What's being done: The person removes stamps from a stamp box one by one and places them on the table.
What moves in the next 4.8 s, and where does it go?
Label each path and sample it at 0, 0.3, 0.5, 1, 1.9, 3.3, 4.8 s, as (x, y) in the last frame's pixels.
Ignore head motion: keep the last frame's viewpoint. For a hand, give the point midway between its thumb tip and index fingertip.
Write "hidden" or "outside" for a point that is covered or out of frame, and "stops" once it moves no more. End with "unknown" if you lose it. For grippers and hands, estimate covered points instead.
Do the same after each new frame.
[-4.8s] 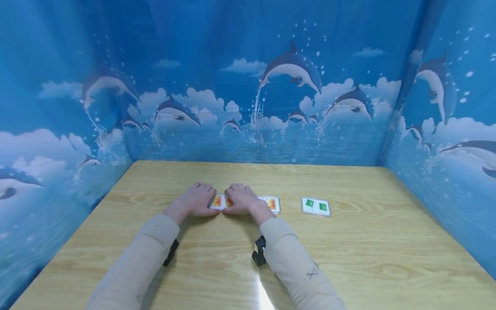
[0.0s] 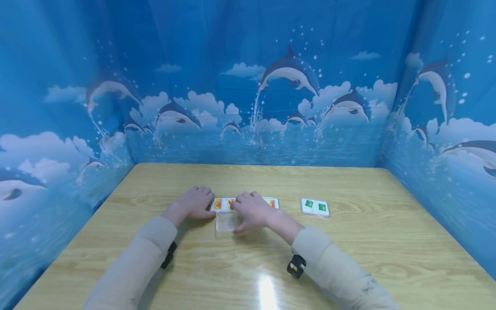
clear plastic box lid: (229, 221) (225, 226) (224, 230) (220, 239) (221, 233) stops
right hand: (231, 221) (228, 226) (226, 230) (223, 239) (223, 236) (229, 195) (228, 203)

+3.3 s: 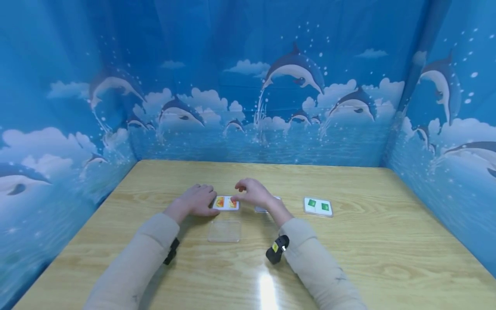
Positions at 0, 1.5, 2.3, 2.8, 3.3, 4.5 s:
orange and yellow stamp: (233, 203) (234, 202) (234, 200) (234, 198) (234, 197) (240, 189)
right hand: (232, 193) (231, 201) (232, 199) (231, 198) (235, 195) (244, 188)

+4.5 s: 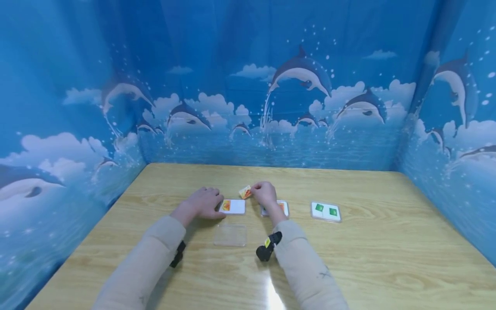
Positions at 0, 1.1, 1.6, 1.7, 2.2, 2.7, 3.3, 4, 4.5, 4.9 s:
orange and yellow stamp: (226, 206) (226, 206) (226, 206) (226, 206) (226, 206) (226, 206) (227, 205) (227, 204) (228, 201) (233, 192)
right hand: (251, 191) (250, 190) (237, 191) (235, 192) (227, 199) (225, 204) (225, 204) (229, 201) (233, 199) (237, 192)

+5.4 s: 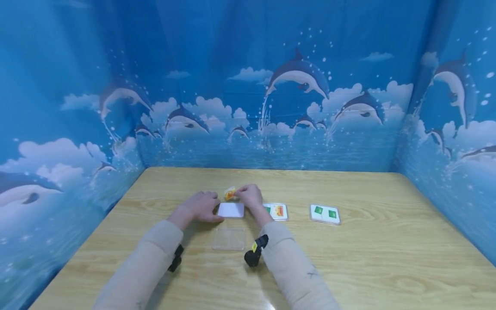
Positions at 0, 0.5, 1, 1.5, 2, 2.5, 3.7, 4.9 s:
left hand: (219, 216) (218, 216) (219, 215) (218, 201) (212, 196) (217, 208) (226, 239) (226, 240)
right hand: (234, 195) (234, 197) (234, 195) (234, 189) (234, 193) (235, 212) (234, 238) (235, 239)

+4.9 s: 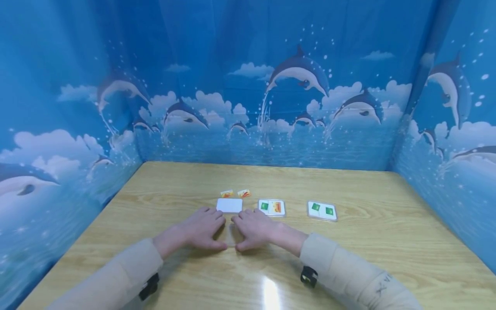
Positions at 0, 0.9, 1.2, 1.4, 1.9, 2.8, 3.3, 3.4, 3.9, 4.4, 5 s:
clear plastic box lid: (229, 234) (230, 225) (231, 222) (230, 219) (230, 211) (230, 201) stops
left hand: (225, 235) (226, 227) (225, 224) (225, 220) (225, 212) (224, 202) (224, 202) (224, 202) (224, 205) stops
right hand: (233, 234) (238, 228) (238, 224) (237, 220) (237, 211) (238, 202) (236, 203) (236, 203) (236, 205) stops

